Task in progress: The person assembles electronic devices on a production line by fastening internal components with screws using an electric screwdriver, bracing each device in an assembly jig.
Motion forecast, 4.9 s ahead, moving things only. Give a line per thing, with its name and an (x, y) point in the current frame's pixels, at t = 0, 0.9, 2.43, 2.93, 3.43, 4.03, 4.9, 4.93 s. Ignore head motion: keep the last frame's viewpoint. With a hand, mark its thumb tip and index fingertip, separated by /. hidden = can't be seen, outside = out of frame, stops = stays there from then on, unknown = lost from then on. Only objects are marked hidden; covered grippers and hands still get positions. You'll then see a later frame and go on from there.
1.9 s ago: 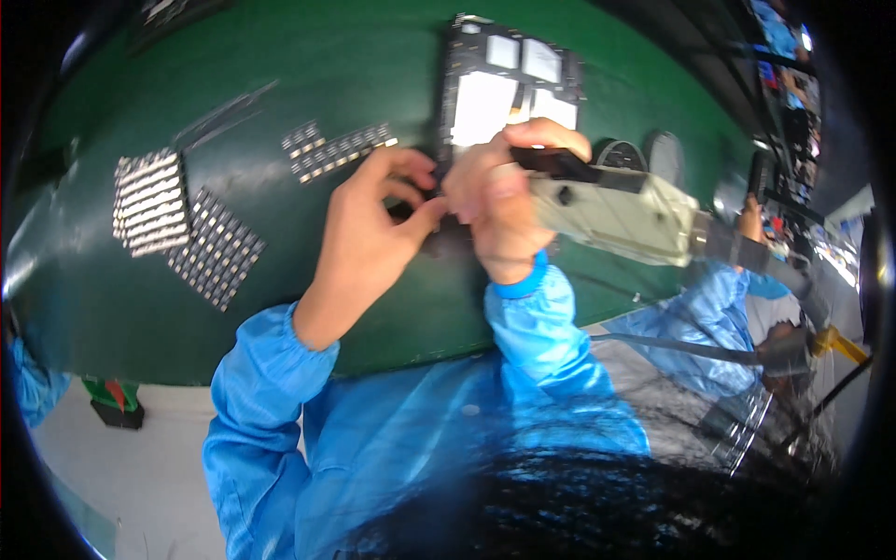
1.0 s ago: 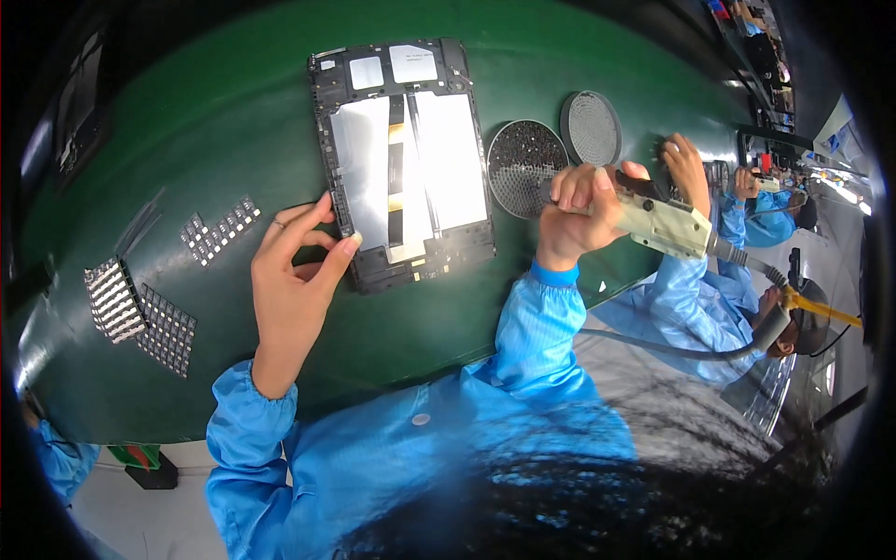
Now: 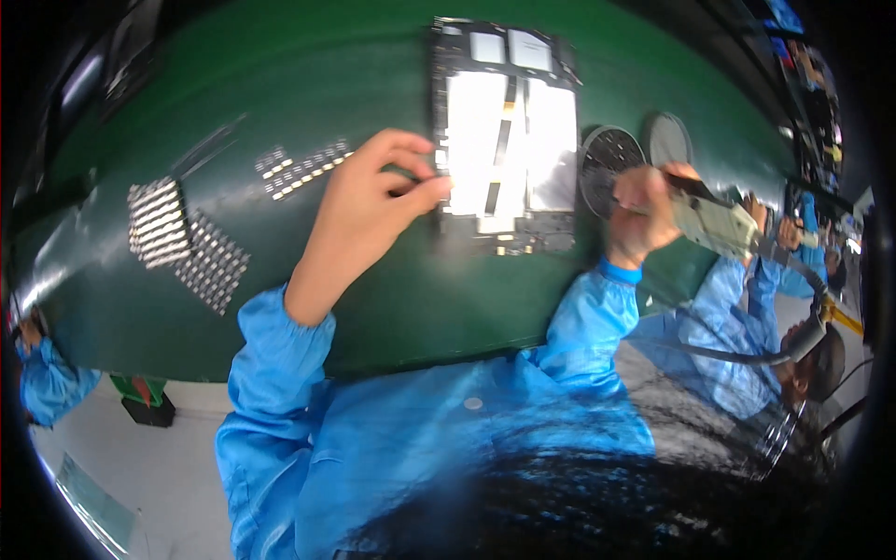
electric screwdriver: (703, 220) (598, 244) (625, 161) hidden hidden hidden hidden hidden
open tablet assembly: (505, 137) (495, 126) outside outside stops
left hand: (444, 187)/(426, 151) (453, 185)/(432, 156) (430, 10)/outside unknown
right hand: (655, 175)/(675, 166) (506, 209)/(542, 172) (547, 149)/(562, 121) (508, 361)/(570, 347) (537, 129)/(548, 104) (513, 115)/(517, 98) (526, 98)/(528, 74) (533, 102)/(535, 78)

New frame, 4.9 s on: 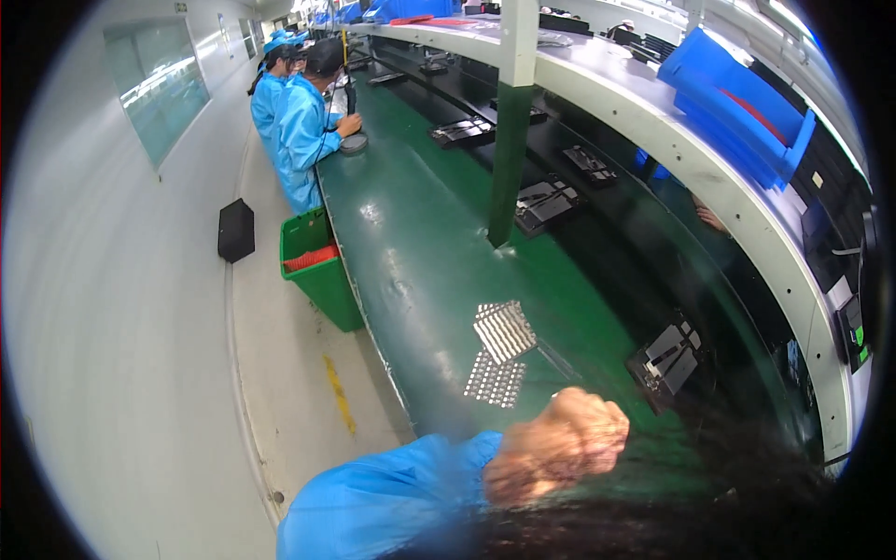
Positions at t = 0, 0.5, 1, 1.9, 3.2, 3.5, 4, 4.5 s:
left hand: (542, 450)/(571, 469) (371, 479)/(373, 461) (444, 331)/(466, 284) (490, 331)/(512, 269) (674, 440)/(678, 441) (682, 464)/(683, 465) (670, 485)/(668, 482) (662, 485)/(662, 483)
right hand: (643, 482)/(652, 475) (640, 505)/(650, 496) (643, 480)/(653, 472) (642, 492)/(658, 490) (624, 511)/(647, 509) (609, 504)/(620, 506) (628, 524)/(635, 526) (615, 510)/(624, 510)

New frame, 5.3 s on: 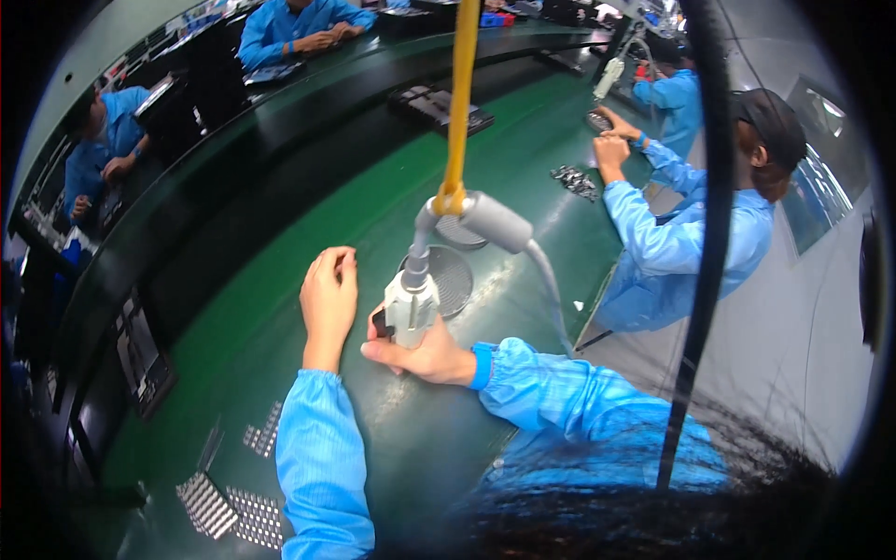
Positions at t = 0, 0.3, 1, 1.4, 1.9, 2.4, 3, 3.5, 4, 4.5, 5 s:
electric screwdriver: (410, 308) (390, 344) (386, 336) (390, 338) (432, 293) (441, 276) (520, 209) (501, 212) (505, 210) (499, 213) (495, 216)
open tablet assembly: (441, 109) (441, 109) (441, 109) (441, 109) (419, 120) (408, 119) (305, 255) (342, 353) stops
L-shaped strip of small circuit boards: (263, 433) (263, 433) (263, 433) (263, 433) (263, 433) (263, 433) (263, 433) (263, 433) (273, 411) (273, 406) (262, 405)
tiny circuit board: hidden hidden hidden hidden hidden hidden hidden hidden hidden (255, 414) (316, 405)
left hand: (348, 259)/(348, 258) (340, 258)/(340, 257) (358, 252)/(354, 250) (397, 202)/(388, 192) (443, 164)/(417, 135) (417, 142)/(391, 127) (314, 318)/(290, 303) (302, 432)/(273, 417) (265, 414)/(253, 408) (263, 411)/(251, 408) (311, 413)/(306, 404)
right hand: (367, 354)/(372, 334) (350, 393)/(342, 365) (361, 382)/(354, 356) (360, 383)/(355, 353) (381, 322)/(383, 301) (383, 311)/(388, 295) (475, 233)/(463, 217) (464, 231)/(450, 217) (474, 224)/(457, 212) (472, 230)/(454, 219) (463, 234)/(449, 220)

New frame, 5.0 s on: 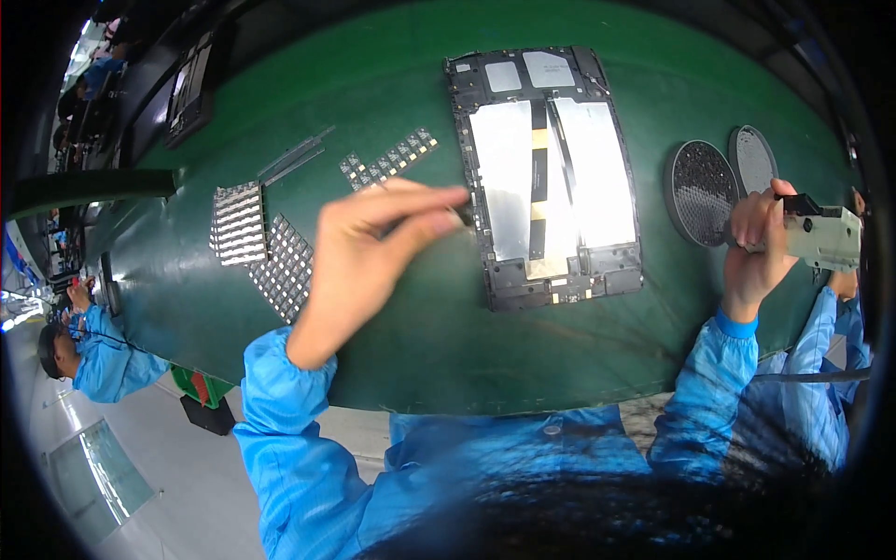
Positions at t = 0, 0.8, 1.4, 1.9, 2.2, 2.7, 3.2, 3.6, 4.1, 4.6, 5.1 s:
electric screwdriver: (815, 235) (816, 232) (806, 233) (801, 230) (789, 233) (706, 208) (641, 190) (661, 192) (624, 186) (624, 172) (812, 251)
open tablet assembly: (546, 176) (532, 169) (556, 167) (560, 168) (547, 167) (561, 163) (564, 149) (565, 151) (562, 148) (557, 136) (568, 168)
tiny circuit board: (463, 217) (470, 242) (487, 231) (488, 232) (477, 239) (515, 233) (518, 230) (521, 231) (519, 232) (513, 233) (508, 234)
left hand: (449, 222)/(450, 206) (465, 243)/(445, 200) (473, 236)/(465, 168) (474, 236)/(465, 165) (464, 241)/(459, 165) (504, 240)/(489, 157) (505, 236)/(492, 152) (510, 237)/(498, 154) (507, 237)/(495, 153) (501, 240)/(488, 157) (501, 239)/(483, 158)
right hand: (779, 206)/(773, 172) (768, 196)/(779, 174) (742, 197)/(759, 176) (732, 197)/(750, 179) (707, 199)/(730, 187) (582, 170)/(606, 132) (549, 186)/(588, 143) (562, 170)/(584, 138) (504, 168)/(539, 147) (461, 192)/(504, 148) (741, 190)/(763, 157)

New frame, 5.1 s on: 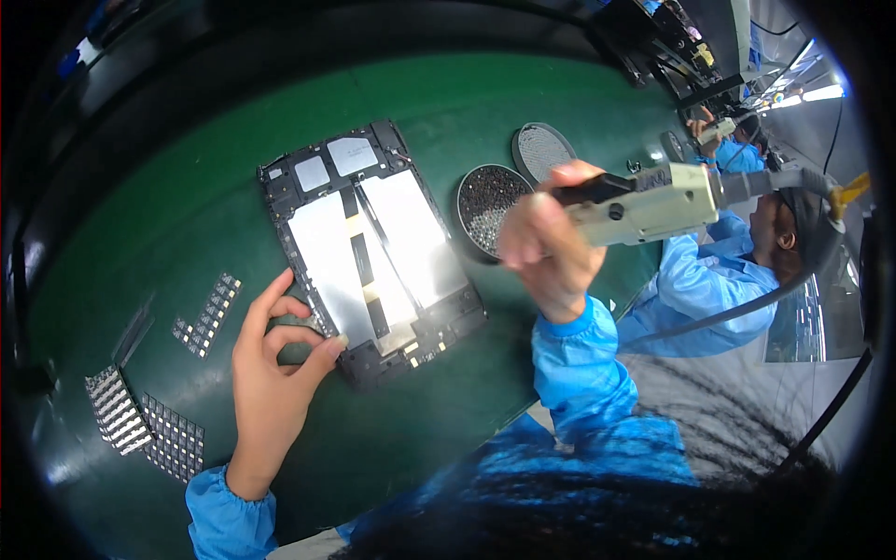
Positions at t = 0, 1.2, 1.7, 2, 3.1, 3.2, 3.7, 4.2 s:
electric screwdriver: (637, 207) (605, 196) (512, 313) (457, 346) (484, 317) (501, 328) (656, 208) (640, 199)
open tablet assembly: (371, 252) (365, 261) (361, 256) (356, 259) (347, 239) (353, 232) (381, 260) (384, 250)
left hand: (337, 347)/(292, 276) (328, 358)/(285, 285) (344, 340)/(307, 276) (345, 337)/(311, 274) (353, 328)/(312, 272) (361, 329)/(321, 271) (397, 379)/(346, 312) (373, 391)/(351, 335)
right hand: (540, 197)/(553, 154) (518, 196)/(533, 180) (391, 317)/(405, 254) (384, 319)/(369, 277) (348, 325)/(393, 287) (363, 331)/(406, 288) (580, 213)/(578, 161) (557, 204)/(561, 172)

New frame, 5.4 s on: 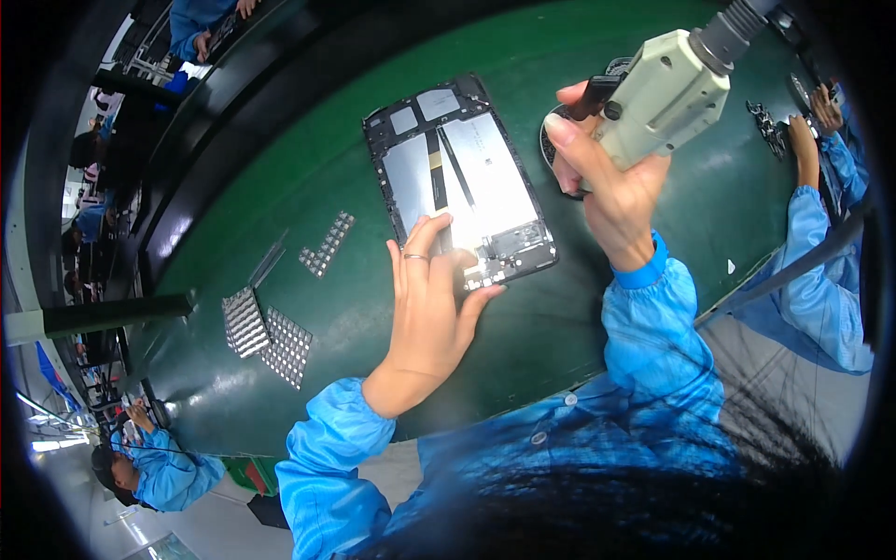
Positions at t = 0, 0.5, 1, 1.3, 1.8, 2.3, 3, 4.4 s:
electric screwdriver: (658, 106) (655, 108) (650, 105) (656, 108) (657, 111) (650, 106) (563, 146) (530, 209)
open tablet assembly: (456, 189) (463, 188) (448, 146) (403, 40) (454, 91) (451, 189) (387, 58) (357, 70)
left hand: (490, 292)/(468, 260) (484, 286)/(459, 258) (435, 225)/(424, 177) (343, 18)/(336, 37) (395, 130)/(384, 108) (473, 303)/(471, 277) (407, 108)/(380, 82) (423, 122)/(414, 113)
right hand: (555, 126)/(567, 119) (560, 126)/(572, 140) (558, 119)/(570, 109) (567, 120)/(577, 121) (573, 121)/(579, 104) (566, 113)/(579, 124) (485, 196)/(489, 155) (470, 243)/(475, 207)

